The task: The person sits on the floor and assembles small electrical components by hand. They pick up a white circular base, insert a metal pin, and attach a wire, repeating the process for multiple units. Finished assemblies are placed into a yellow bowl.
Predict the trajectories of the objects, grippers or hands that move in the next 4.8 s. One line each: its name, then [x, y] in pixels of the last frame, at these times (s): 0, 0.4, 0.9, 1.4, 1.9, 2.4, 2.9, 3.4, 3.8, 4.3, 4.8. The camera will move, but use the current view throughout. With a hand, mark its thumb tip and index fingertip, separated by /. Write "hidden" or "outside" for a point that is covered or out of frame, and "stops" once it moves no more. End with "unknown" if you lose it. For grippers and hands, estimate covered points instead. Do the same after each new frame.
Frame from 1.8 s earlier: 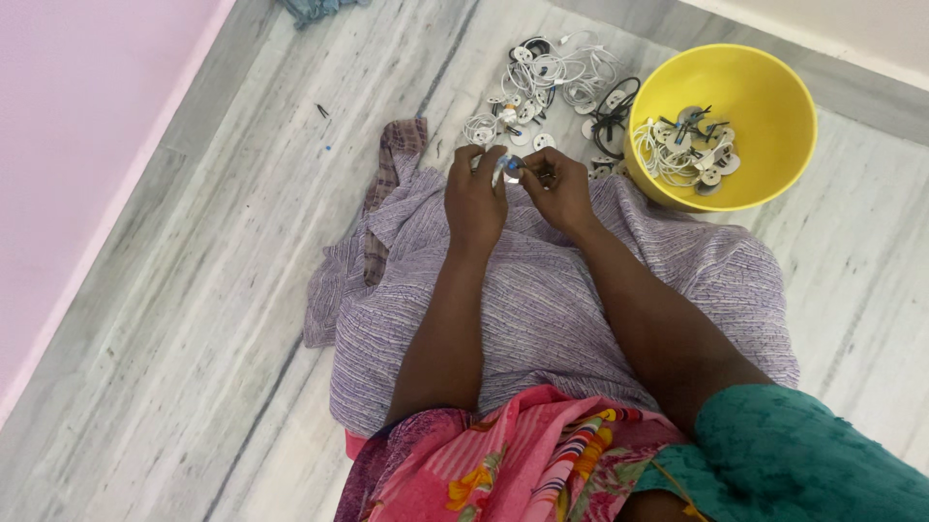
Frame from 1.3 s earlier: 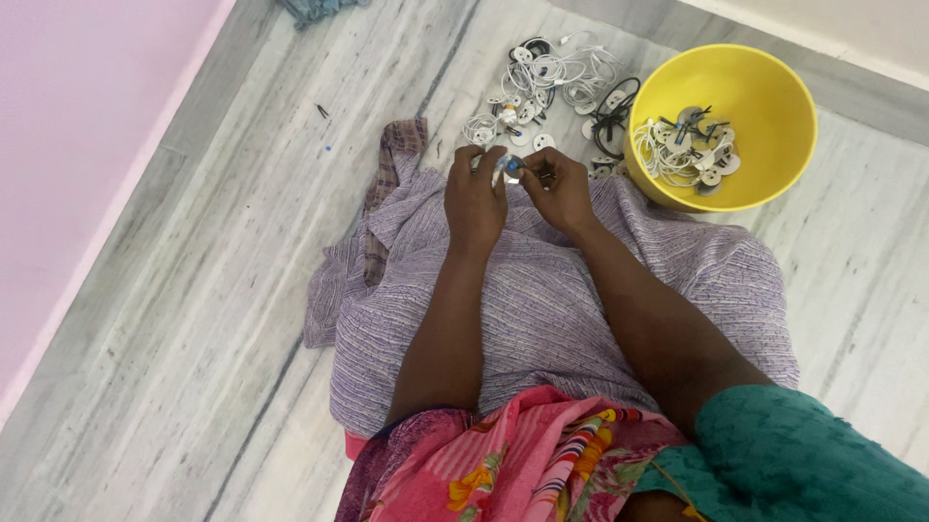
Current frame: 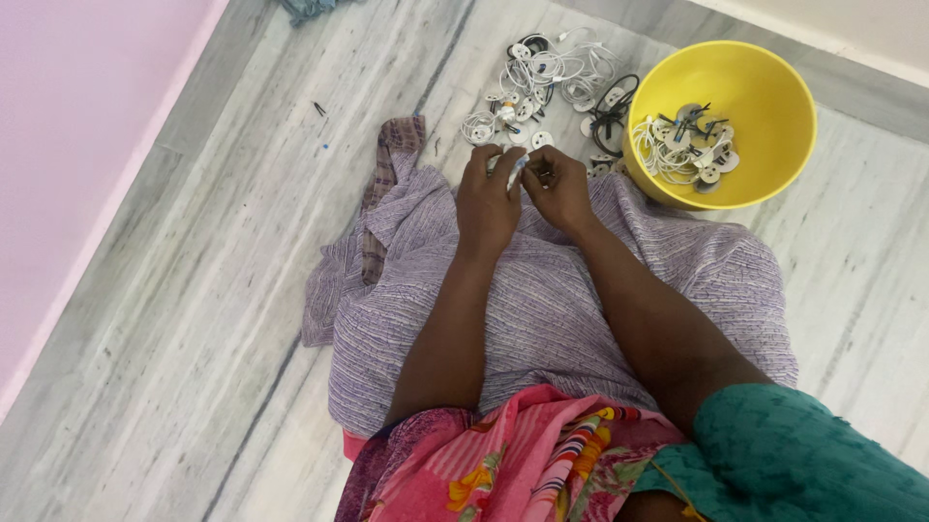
small blue and white cloth: [517, 171] [516, 172] [514, 173] [514, 173] [506, 174] [501, 168] [495, 166] [494, 167] [496, 173] [496, 177] [502, 171]
left hand: [518, 183]/[520, 151] [516, 185]/[519, 153] [516, 184]/[519, 152] [514, 183]/[517, 152] [514, 177]/[509, 151] [505, 175]/[501, 148] [500, 176]/[496, 148] [498, 174]/[494, 147] [502, 177]/[498, 151] stops

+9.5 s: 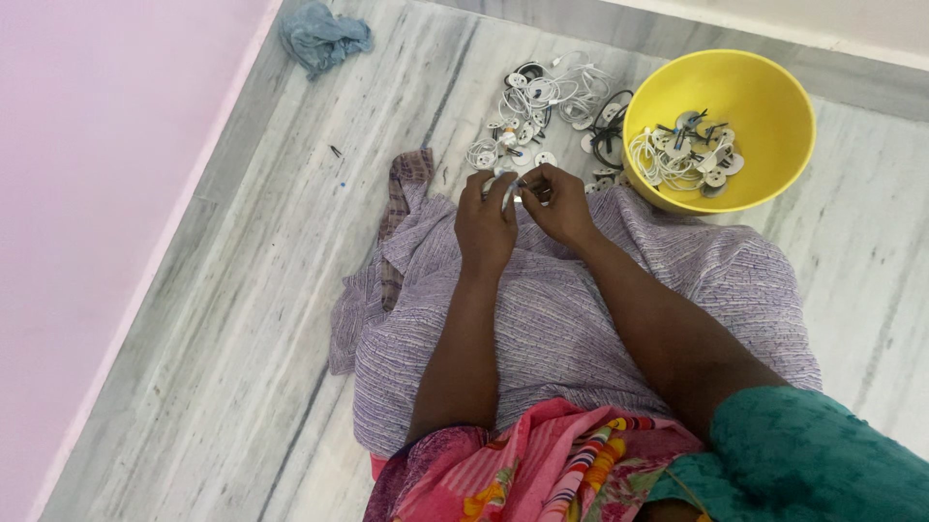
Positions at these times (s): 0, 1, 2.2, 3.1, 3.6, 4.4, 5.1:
small blue and white cloth: [508, 194] [517, 200] [501, 192] [492, 192] [492, 187] [495, 196] [487, 193]
round white socket disc with dark wires: [518, 186] [527, 189] [524, 178] [688, 136] stops
round white socket disc: [544, 160] [544, 160] [544, 160] [544, 160] [542, 168] [540, 178] [543, 180]
left hand: [512, 199]/[511, 175] [517, 205]/[518, 180] [507, 198]/[500, 173] [496, 196]/[491, 169] [496, 196]/[491, 169] [498, 206]/[498, 179] [492, 196]/[487, 171]
right hand: [522, 192]/[525, 184] [524, 191]/[529, 185] [529, 189]/[534, 181] [549, 173]/[547, 154] [541, 187]/[526, 164] [544, 188]/[538, 164] [545, 198]/[537, 168]

